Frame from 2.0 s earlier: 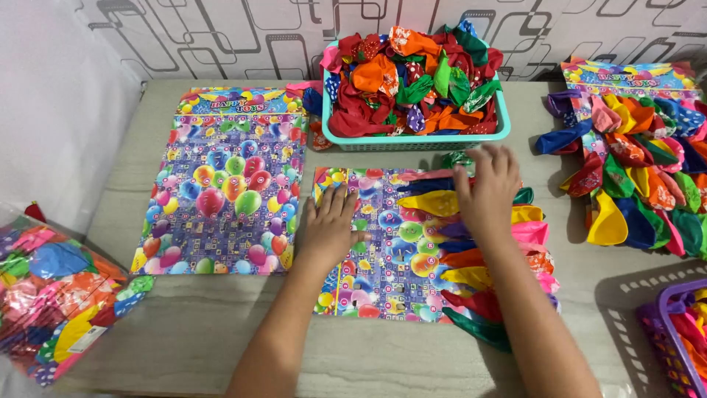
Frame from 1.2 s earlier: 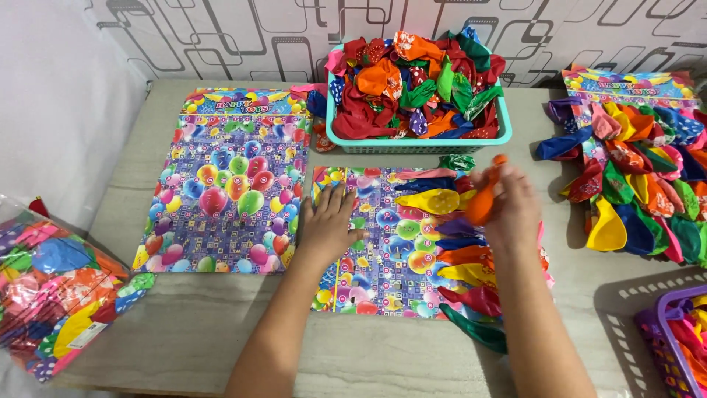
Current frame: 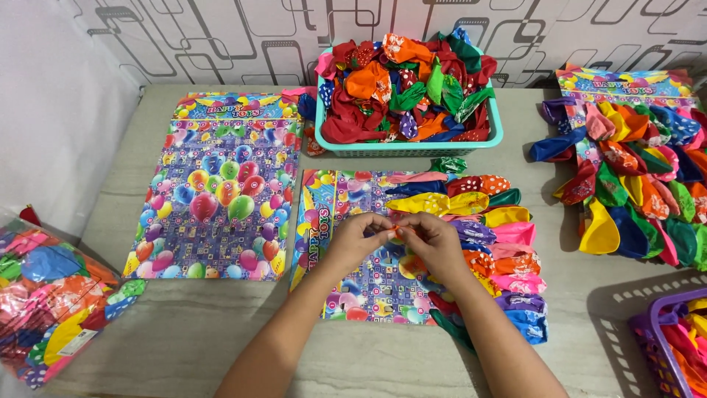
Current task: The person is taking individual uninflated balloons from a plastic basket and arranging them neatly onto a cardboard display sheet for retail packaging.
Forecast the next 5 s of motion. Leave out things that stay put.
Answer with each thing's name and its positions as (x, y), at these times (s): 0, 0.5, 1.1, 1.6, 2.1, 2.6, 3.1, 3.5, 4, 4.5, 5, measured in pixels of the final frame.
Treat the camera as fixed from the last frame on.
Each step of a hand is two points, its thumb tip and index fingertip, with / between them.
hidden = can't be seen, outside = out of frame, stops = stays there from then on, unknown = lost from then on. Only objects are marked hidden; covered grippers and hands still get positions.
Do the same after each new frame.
orange balloon: (403, 235) (397, 231) (392, 227) (402, 217) (409, 220) hidden hidden hidden hidden (392, 224) (415, 230)
left hand: (392, 237)/(392, 229) (390, 229)/(395, 225) (384, 233)/(391, 206) (381, 232)/(390, 202) (330, 208)/(311, 180) (330, 218)/(334, 215) (342, 229)/(342, 230) (341, 232)/(340, 234) (342, 236)/(343, 237) (334, 229)/(333, 231) (323, 220)/(323, 214)
right hand: (398, 230)/(396, 226) (400, 234)/(400, 235) (392, 234)/(394, 235) (407, 222)/(404, 220) (410, 217)/(407, 215) (406, 221)/(402, 218) (397, 223)/(396, 220) (393, 225)/(391, 219) (391, 229)/(389, 225) (396, 229)/(398, 220) (434, 228)/(427, 219)

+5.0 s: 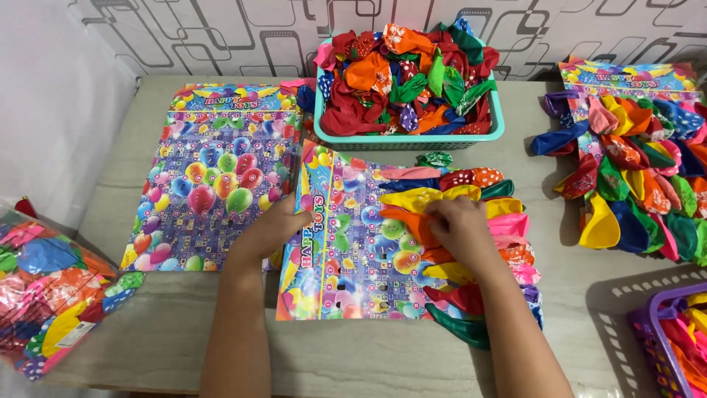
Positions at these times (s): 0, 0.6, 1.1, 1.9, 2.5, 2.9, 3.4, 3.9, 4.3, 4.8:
partly filled cardboard balloon display sheet: (395, 241) (392, 237) (397, 222) stops
orange balloon: (414, 223) (418, 203) stops
purple polka-dot balloon: (409, 117) (409, 117) (409, 117) (388, 204) (439, 230) (400, 227) (397, 226) (392, 228) (389, 228) hidden
left hand: (322, 214)/(321, 207) (316, 192)/(307, 172) (308, 190)/(304, 175) (382, 222)/(382, 208) (396, 240)/(409, 227) (401, 237)/(401, 219) (390, 229)/(393, 222) (387, 225)/(394, 220) (384, 225)/(390, 223) (313, 196)/(294, 175)
right hand: (433, 222)/(426, 213) (469, 199)/(461, 198) (413, 141)/(415, 121) (396, 221)/(389, 228) (448, 201)/(435, 183) (400, 231)/(396, 195) (399, 228)/(394, 219) (396, 232)/(394, 229) (392, 233)/(392, 230) (409, 213)/(407, 213)

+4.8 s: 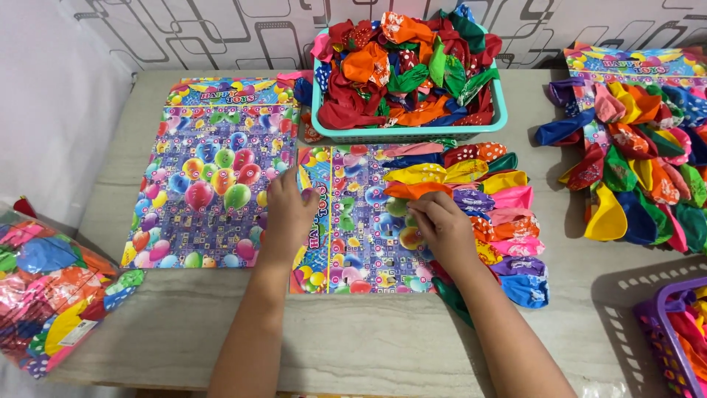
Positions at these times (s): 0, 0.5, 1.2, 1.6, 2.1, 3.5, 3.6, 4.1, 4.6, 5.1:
green balloon: (409, 80) (409, 80) (409, 80) (409, 80) (409, 80) (409, 80) (409, 80) (409, 80) (409, 80) (431, 165)
left hand: (313, 190)/(294, 169) (328, 220)/(332, 215) (333, 222)/(335, 220) (333, 222)/(334, 219) (334, 221)/(332, 221) (359, 213)/(352, 185) (358, 214)/(352, 185) (357, 212)/(351, 184) (357, 212)/(352, 184) (355, 196)/(354, 180)
right hand: (412, 207)/(410, 206) (400, 212)/(398, 211) (396, 214)/(394, 208) (397, 219)/(392, 215) (401, 227)/(400, 214) (439, 179)/(439, 173) (436, 155)/(430, 152) (411, 117)/(422, 127) (362, 111)/(374, 111) (446, 155)/(448, 147)

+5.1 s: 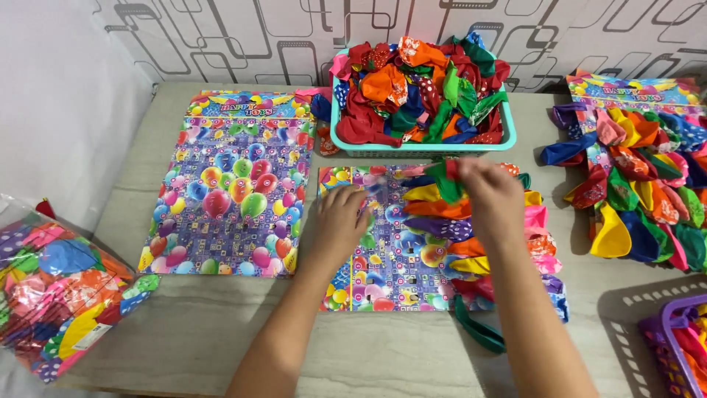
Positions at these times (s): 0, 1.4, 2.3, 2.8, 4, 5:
green balloon: (444, 180) (404, 237) (406, 243) (410, 240) (419, 236) (409, 233)
red polka-dot balloon: (452, 169) (524, 69) (526, 96) stops
left hand: (370, 208)/(368, 192) (394, 233)/(408, 225) (397, 233)/(407, 218) (398, 231)/(409, 218) (414, 244)/(415, 230) (405, 230)/(400, 216)
right hand: (461, 171)/(462, 164) (468, 209)/(455, 192) (436, 234)/(430, 220) (424, 249)/(422, 238) (414, 240)/(409, 240) (411, 236)/(407, 232)

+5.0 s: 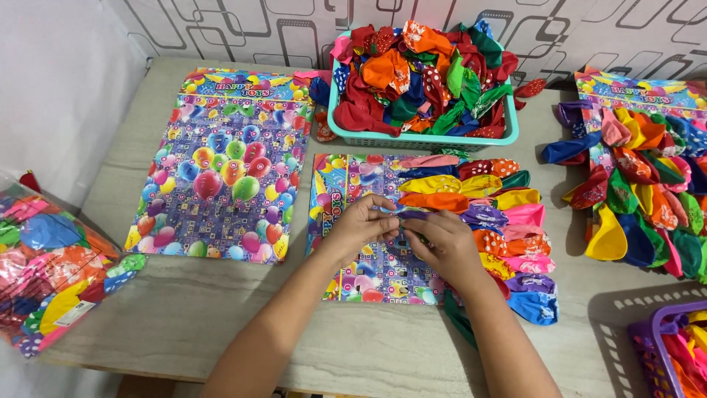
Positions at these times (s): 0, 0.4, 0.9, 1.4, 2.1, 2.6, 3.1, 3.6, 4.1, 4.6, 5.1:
green balloon: (402, 226) (410, 218) (432, 232) (434, 238) (428, 237) (442, 223) (425, 220) stops
plain red balloon: (360, 118) (360, 118) (360, 118) (360, 118) (360, 118) (360, 118) (360, 118) (360, 118) (382, 121) (448, 202) (417, 257)
left hand: (398, 222)/(395, 208) (383, 218)/(379, 193) (335, 182)/(313, 170) (345, 226)/(355, 217) (347, 225)/(358, 217) (344, 228)/(347, 220) (341, 213)/(340, 213) (310, 189)/(291, 159) (336, 189)/(332, 160) (363, 204)/(373, 183) (405, 229)/(410, 219)
right hand: (404, 228)/(401, 225) (411, 224)/(409, 220) (411, 226)/(407, 226) (417, 237)/(413, 234) (415, 237)/(413, 231) (461, 217)/(453, 206) (466, 199)/(461, 189) (447, 181)/(440, 171) (415, 144)/(413, 137) (458, 202)/(462, 179) (407, 231)/(410, 208)

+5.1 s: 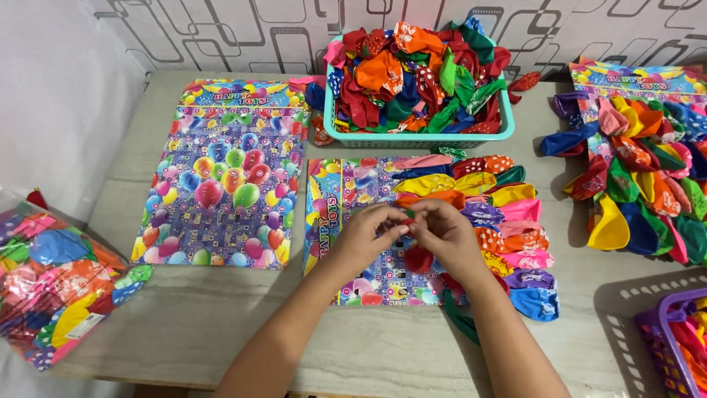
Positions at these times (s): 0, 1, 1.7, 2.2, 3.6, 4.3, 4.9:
plain red balloon: (418, 254) (395, 225) (420, 241) (425, 243) (442, 239) (416, 244) (414, 244)
left hand: (405, 227)/(409, 217) (392, 217)/(385, 197) (325, 192)/(306, 172) (345, 228)/(350, 234) (343, 227)/(338, 229) (343, 226)/(343, 232) (346, 227)/(346, 233)
right hand: (407, 229)/(409, 206) (398, 229)/(398, 227) (408, 244)/(405, 242) (411, 249)/(409, 246) (461, 232)/(460, 222) (405, 246)/(410, 243) (405, 249)/(406, 245)

